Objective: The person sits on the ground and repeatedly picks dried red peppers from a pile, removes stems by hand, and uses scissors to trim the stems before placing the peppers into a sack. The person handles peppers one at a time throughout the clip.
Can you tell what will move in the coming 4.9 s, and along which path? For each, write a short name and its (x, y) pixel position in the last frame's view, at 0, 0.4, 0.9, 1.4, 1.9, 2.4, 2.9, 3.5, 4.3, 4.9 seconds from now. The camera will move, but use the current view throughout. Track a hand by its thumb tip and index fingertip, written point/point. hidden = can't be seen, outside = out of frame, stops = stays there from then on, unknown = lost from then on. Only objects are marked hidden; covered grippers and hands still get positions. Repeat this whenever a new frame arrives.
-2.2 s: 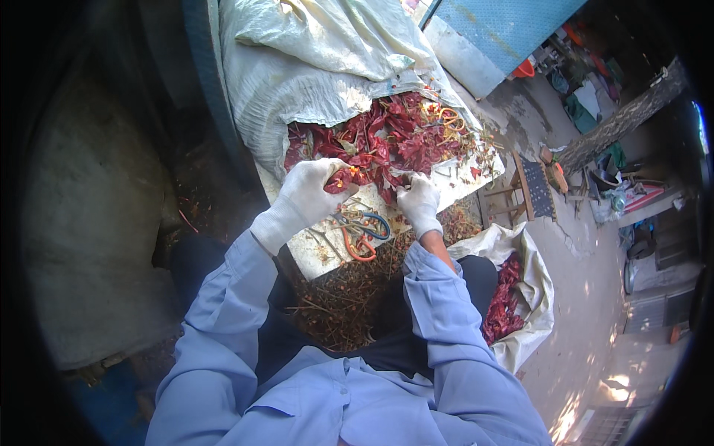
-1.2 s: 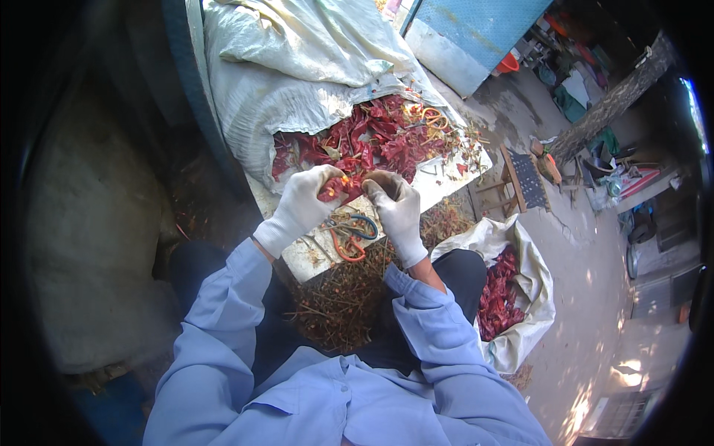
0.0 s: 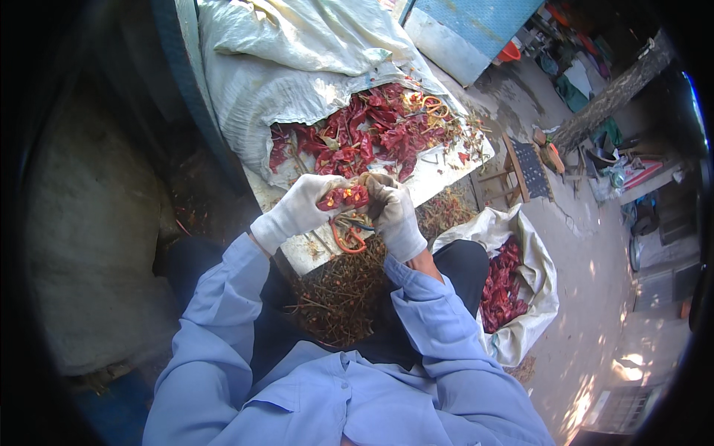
large bunch of dried red peppers: (344, 197) (346, 197) (327, 188) (330, 179) (345, 189) (343, 181) (340, 192) (335, 192) (357, 195) (341, 169)
left hand: (345, 210)/(352, 188) (342, 207)/(353, 186) (326, 198)/(326, 180) (335, 189)/(335, 169) (350, 204)/(351, 176) (356, 199)/(352, 182) (350, 209)/(356, 192) (348, 209)/(351, 185) (367, 218)/(376, 193) (351, 185)/(356, 176)
right hand: (370, 180)/(360, 179) (380, 176)/(371, 177) (401, 187)/(405, 181) (386, 191)/(394, 182) (364, 194)/(359, 182) (371, 190)/(367, 181) (375, 197)/(365, 195) (411, 192)/(399, 194) (390, 214)/(388, 202) (379, 208)/(377, 201)

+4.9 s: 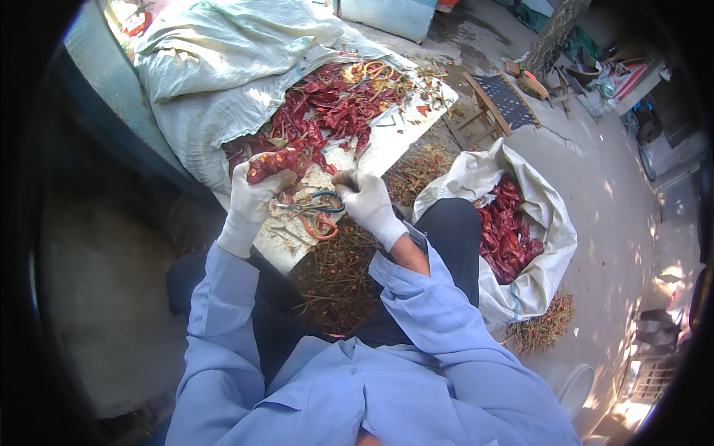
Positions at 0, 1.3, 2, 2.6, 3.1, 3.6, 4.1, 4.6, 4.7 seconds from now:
large bunch of dried red peppers: (276, 165) (256, 166) (243, 171) (244, 168) (242, 170) (245, 173) (246, 172) (241, 169) (241, 169)
left hand: (290, 176)/(293, 166) (275, 174)/(271, 161) (265, 178)/(259, 159) (263, 176)/(257, 159) (257, 178)/(255, 161) (260, 182)/(261, 168) stops
right hand: (336, 188)/(334, 182) (343, 239)/(342, 226) (315, 219)/(318, 209) (314, 215)/(320, 191) (316, 215)/(323, 194) (315, 214)/(325, 204) (301, 224)/(318, 214) (301, 226)/(317, 204) (300, 221)/(314, 199)

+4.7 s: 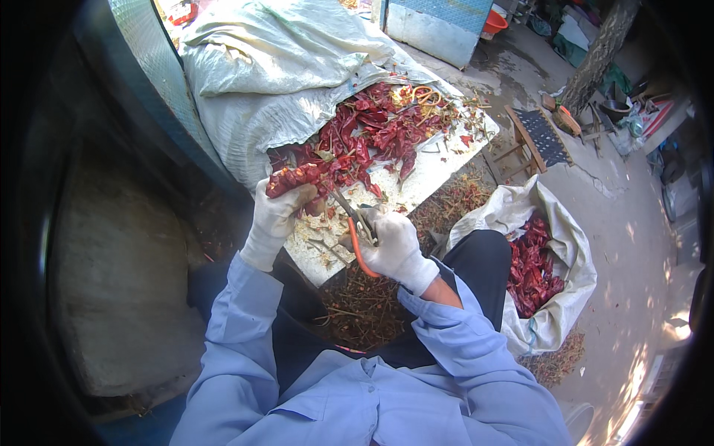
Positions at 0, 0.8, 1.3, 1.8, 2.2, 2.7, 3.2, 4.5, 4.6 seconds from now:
scissors with orange and blue handles: (357, 224) (347, 234) (322, 230) (326, 233) (330, 237) (332, 239) (326, 241) (337, 245) (337, 245)
large bunch of dried red peppers: (293, 178) (281, 164) (322, 164) (542, 252) hidden hidden hidden hidden hidden
left hand: (309, 191)/(314, 179) (293, 169)/(297, 161) (329, 169)/(328, 163) (522, 224)/(529, 201) (321, 147)/(317, 135) (335, 186)/(335, 174) (318, 150)/(323, 149) (349, 205)/(343, 189) (350, 206)/(342, 194)
right hand: (345, 237)/(360, 218) (355, 245)/(366, 242) (325, 256)/(329, 254) (319, 270)/(316, 258) (336, 279)/(337, 276) (338, 281)/(340, 275) (339, 237)/(347, 230) (362, 193)/(355, 184) (358, 198)/(354, 187)

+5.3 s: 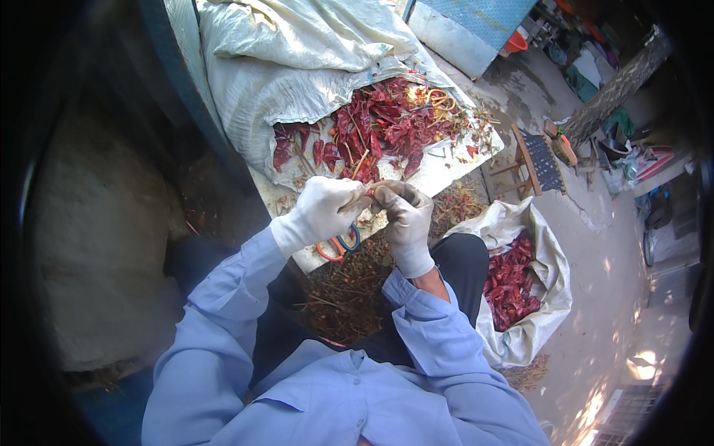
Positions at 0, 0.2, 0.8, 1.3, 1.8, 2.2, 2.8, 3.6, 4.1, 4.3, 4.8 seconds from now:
small bunch of dried red peppers: (369, 192) (372, 190) (314, 143) (313, 148) (309, 147) (326, 159) (341, 173) (329, 160) (320, 149) (316, 145) (331, 155)
left hand: (364, 204)/(358, 199) (363, 202)/(362, 192) (332, 152)/(328, 145) (325, 155)/(318, 146) (320, 152)/(312, 146) (327, 168)/(323, 155) (351, 187)/(339, 172) (342, 177)/(342, 168) (333, 160)/(329, 146) (329, 155)/(324, 145) (339, 159)/(335, 149)
right hand: (381, 191)/(375, 190) (392, 186)/(382, 185) (353, 182)/(365, 187) (350, 177)/(359, 180) (338, 180)/(343, 173) (344, 160)/(343, 160) (353, 165)/(351, 159) (387, 170)/(384, 168) (370, 179)/(363, 170) (374, 169)/(373, 162) (344, 169)/(343, 161)

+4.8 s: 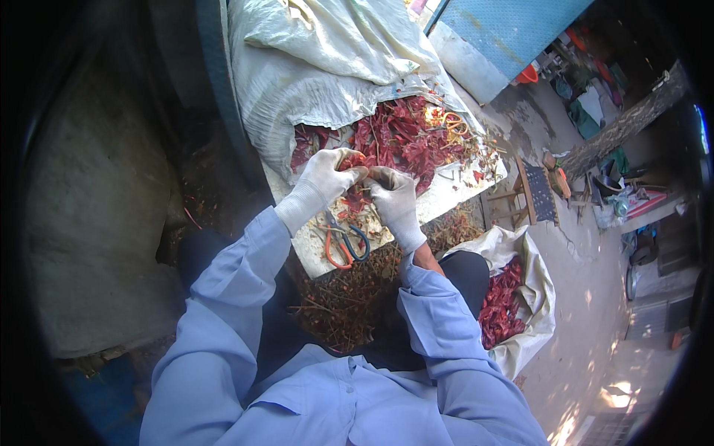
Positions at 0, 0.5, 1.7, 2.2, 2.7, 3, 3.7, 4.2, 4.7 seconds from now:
small bunch of dried red peppers: (353, 164) (336, 141) (350, 171) (359, 181) (387, 163) (515, 262) hidden hidden hidden
left hand: (361, 170)/(358, 159) (354, 143)/(352, 132) (359, 181)/(358, 167) (363, 188)/(366, 176) (404, 176)/(404, 169) (509, 270)/(519, 248) (343, 164)/(345, 158) (342, 175)/(335, 159) (354, 215)/(362, 212)
right hand: (364, 180)/(363, 172) (366, 190)/(364, 187) (376, 185)/(372, 176) (381, 187)/(376, 180) (430, 173)/(423, 166) (433, 192)/(439, 177) (420, 201)/(419, 208) (416, 197)/(418, 204) (419, 193)/(420, 194)

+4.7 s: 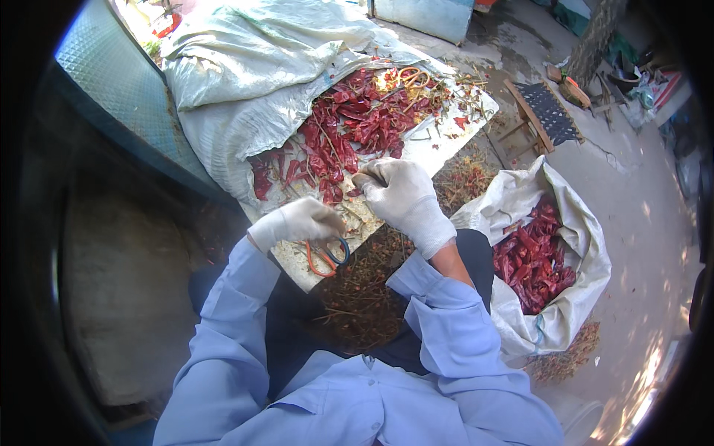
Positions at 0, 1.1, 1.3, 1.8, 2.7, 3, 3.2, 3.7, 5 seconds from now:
few dried red peppers: hidden (337, 181) (334, 179) (338, 176) (329, 191) (301, 185) (258, 164) (253, 168) (284, 172)
left hand: (325, 221)/(335, 214) (313, 170)/(314, 162) (322, 170)/(325, 161) (337, 188)/(337, 171) (336, 201)/(329, 192) (312, 192)/(312, 189) (272, 170)/(276, 161) (271, 171)/(273, 163) (300, 176)/(299, 169)
right hand: (358, 179)/(366, 178) (352, 193)/(349, 178) (342, 193)/(339, 177) (345, 180)/(345, 171) (336, 174)/(334, 171) (359, 164)/(351, 161) (356, 198)/(349, 198) (345, 208)/(335, 204) (347, 197)/(352, 190)

